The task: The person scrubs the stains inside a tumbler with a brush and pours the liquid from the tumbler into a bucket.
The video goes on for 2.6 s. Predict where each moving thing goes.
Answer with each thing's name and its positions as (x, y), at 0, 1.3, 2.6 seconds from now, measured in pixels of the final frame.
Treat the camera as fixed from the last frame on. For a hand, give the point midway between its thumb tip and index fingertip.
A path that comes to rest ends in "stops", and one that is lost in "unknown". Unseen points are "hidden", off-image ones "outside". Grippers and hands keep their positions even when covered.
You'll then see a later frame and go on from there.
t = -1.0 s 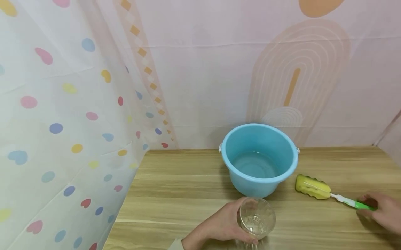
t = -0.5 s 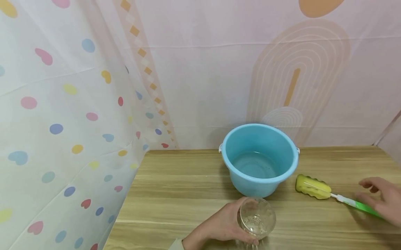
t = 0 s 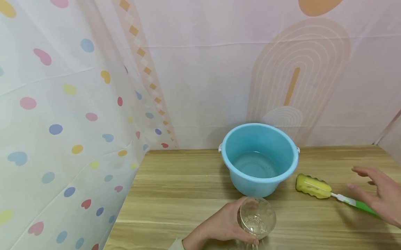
right hand: (338, 174) (295, 160) (282, 154)

